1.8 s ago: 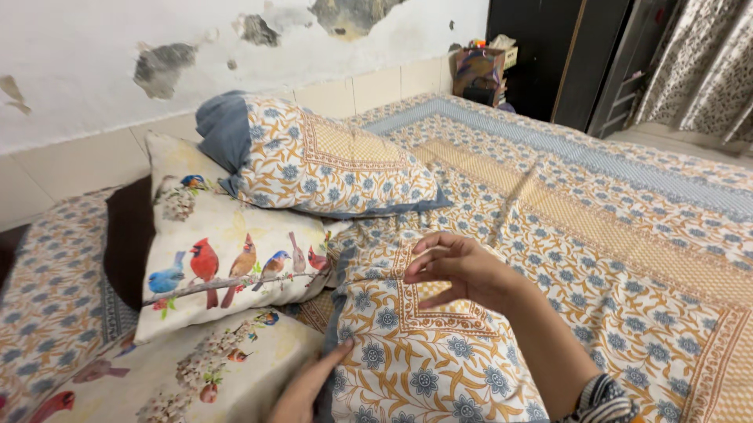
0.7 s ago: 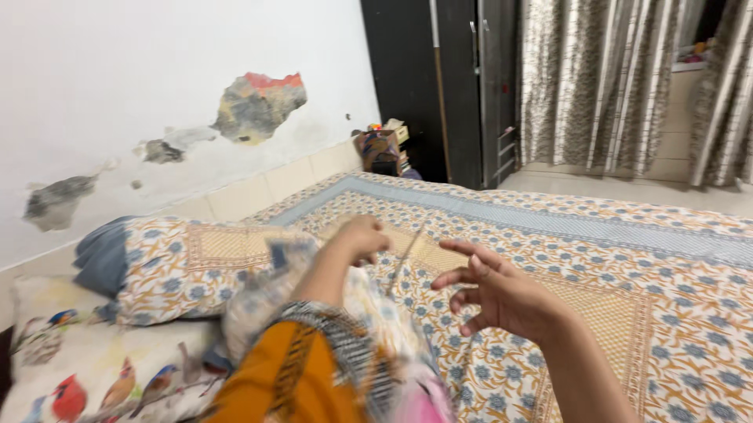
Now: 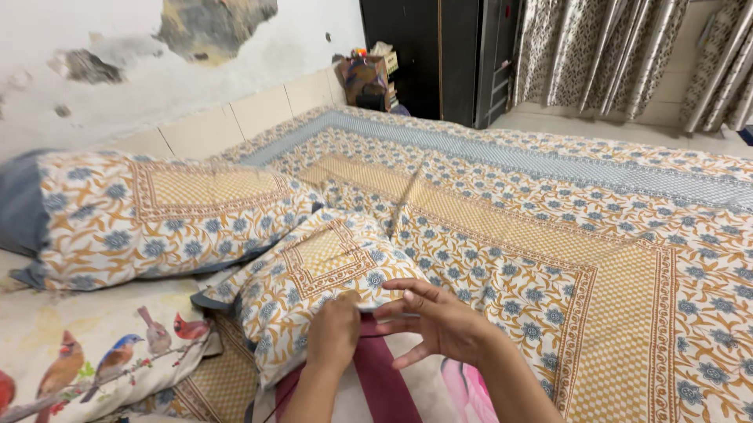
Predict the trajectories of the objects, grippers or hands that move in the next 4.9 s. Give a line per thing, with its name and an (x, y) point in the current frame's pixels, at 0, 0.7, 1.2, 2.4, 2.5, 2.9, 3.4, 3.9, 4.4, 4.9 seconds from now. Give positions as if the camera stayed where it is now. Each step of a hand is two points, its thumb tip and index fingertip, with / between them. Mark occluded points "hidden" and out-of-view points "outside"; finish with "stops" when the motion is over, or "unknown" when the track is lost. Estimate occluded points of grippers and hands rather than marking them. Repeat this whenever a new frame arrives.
floral pillowcase with blue border: (324, 268) (344, 314) (356, 324) (343, 318) (341, 313) (348, 309) (280, 248) stops
left hand: (352, 308)/(355, 303) outside/(400, 404) (475, 418)/(476, 418) (287, 414)/(288, 412) outside (346, 420)/outside (139, 148)/(158, 178) outside unknown
right hand: (411, 293)/(386, 284) (465, 284)/(426, 270) (530, 269)/(485, 253) (336, 370)/(315, 340) (328, 371)/(313, 338) (361, 336)/(345, 296) (321, 90)/(295, 104) unknown

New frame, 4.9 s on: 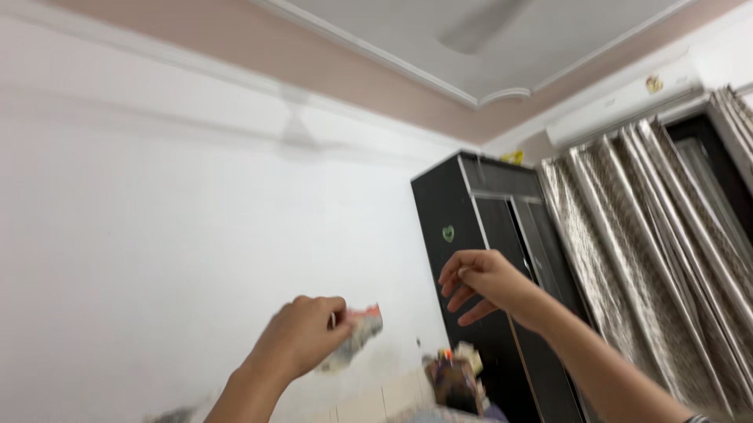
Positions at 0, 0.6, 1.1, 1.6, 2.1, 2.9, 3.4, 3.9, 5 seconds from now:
left hand: (345, 322)/(334, 330) outside outside outside outside outside outside outside outside
right hand: (460, 272)/(446, 282) outside outside outside outside outside outside outside outside

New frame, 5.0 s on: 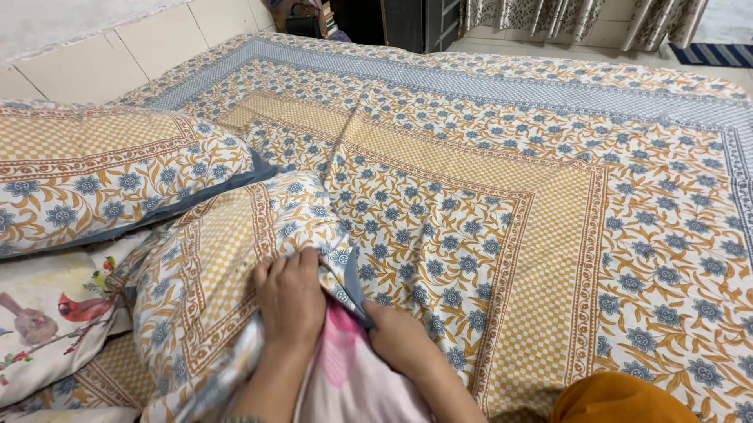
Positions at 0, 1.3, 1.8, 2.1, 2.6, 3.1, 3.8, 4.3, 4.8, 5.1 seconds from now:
floral pillowcase with blue border: (235, 270) (266, 297) (272, 295) (277, 322) (278, 301) (280, 278) (277, 283) (257, 287) (249, 282) (245, 275)
pink and white striped pillow: (347, 382) outside outside outside hidden hidden hidden hidden hidden hidden
left hand: (309, 266)/(312, 258) (401, 371)/(390, 349) outside outside (232, 319)/(199, 283) (240, 305)/(233, 307) (220, 303)/(210, 301) (244, 360)/(233, 356) (305, 240)/(296, 231) (347, 241)/(328, 239)
right hand: (376, 329)/(366, 314) (419, 213)/(419, 224) (279, 328)/(282, 333) (299, 357)/(299, 348) (279, 294)/(256, 278) (307, 277)/(300, 250) (310, 299)/(319, 266) (274, 308)/(325, 256) (312, 254)/(318, 198) (342, 250)/(369, 207)

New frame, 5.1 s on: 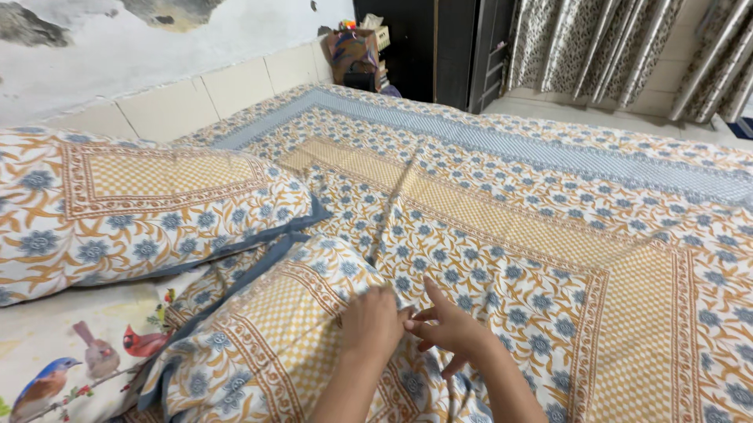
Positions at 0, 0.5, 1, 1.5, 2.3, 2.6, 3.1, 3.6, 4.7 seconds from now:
floral pillowcase with blue border: (300, 335) (309, 354) (353, 368) (347, 352) (335, 335) (339, 338) (347, 341) (366, 349) (360, 376)
left hand: (407, 309)/(386, 304) (420, 375)/(410, 374) (430, 395)/(425, 388) (383, 321)/(378, 313) (378, 413)/(365, 398) (400, 394)/(379, 378) (448, 361)/(444, 358) (355, 330)/(353, 323) (314, 400)/(298, 370)
right hand: (406, 321)/(432, 275) (431, 320)/(445, 282) (424, 330)/(439, 276) (416, 331)/(432, 276) (439, 304)/(476, 259) (434, 310)/(469, 257) (454, 311)/(479, 265) (423, 334)/(445, 289) (384, 345)/(378, 323)

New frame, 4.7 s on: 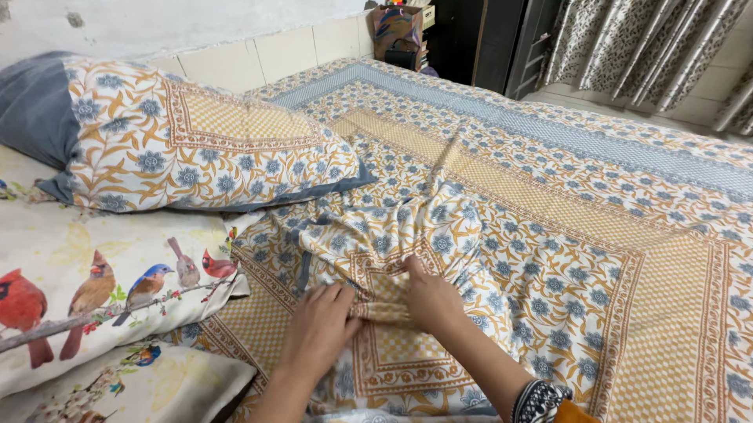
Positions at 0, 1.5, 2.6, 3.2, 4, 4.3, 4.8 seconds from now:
floral pillowcase with blue border: (400, 308) (382, 282) (375, 264) (377, 279) (392, 324) (388, 327) (377, 329)
left hand: (362, 320)/(350, 294) (328, 266)/(324, 259) (392, 295)/(372, 270) (408, 333)/(410, 315) outside/(488, 412) outside outside
right hand: (420, 287)/(415, 268) (425, 230)/(421, 226) (516, 208)/(439, 190) (524, 230)/(443, 207) (508, 286)/(419, 254) (430, 346)/(403, 309) (430, 307)/(404, 279)

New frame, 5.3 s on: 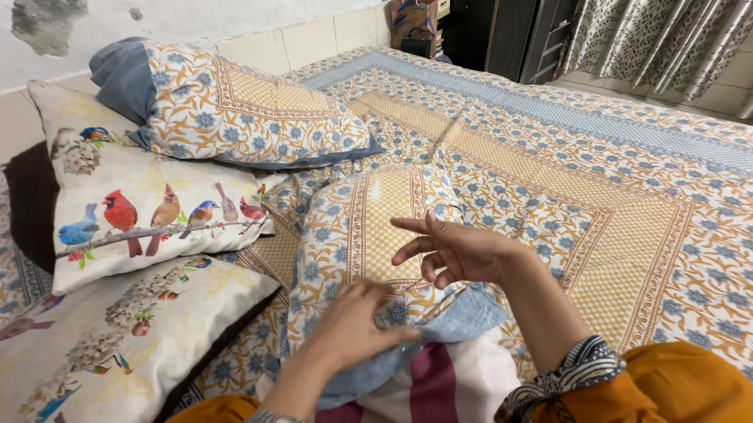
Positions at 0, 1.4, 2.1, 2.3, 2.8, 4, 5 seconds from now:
floral pillowcase with blue border: (382, 268) (388, 246) (371, 236) (370, 236) (373, 235) (373, 222) (388, 247)
left hand: (414, 336)/(389, 292) (330, 255)/(332, 238) (333, 298)/(328, 294) (335, 289)/(332, 284) (374, 244)/(370, 247) (428, 246)/(432, 249) (347, 244)/(343, 243)
right hand: (430, 209)/(396, 220) (395, 193)/(391, 196) (386, 218)/(422, 196) (378, 237)/(398, 194) (405, 213)/(425, 192) (440, 218)/(468, 191) (391, 234)/(415, 197)

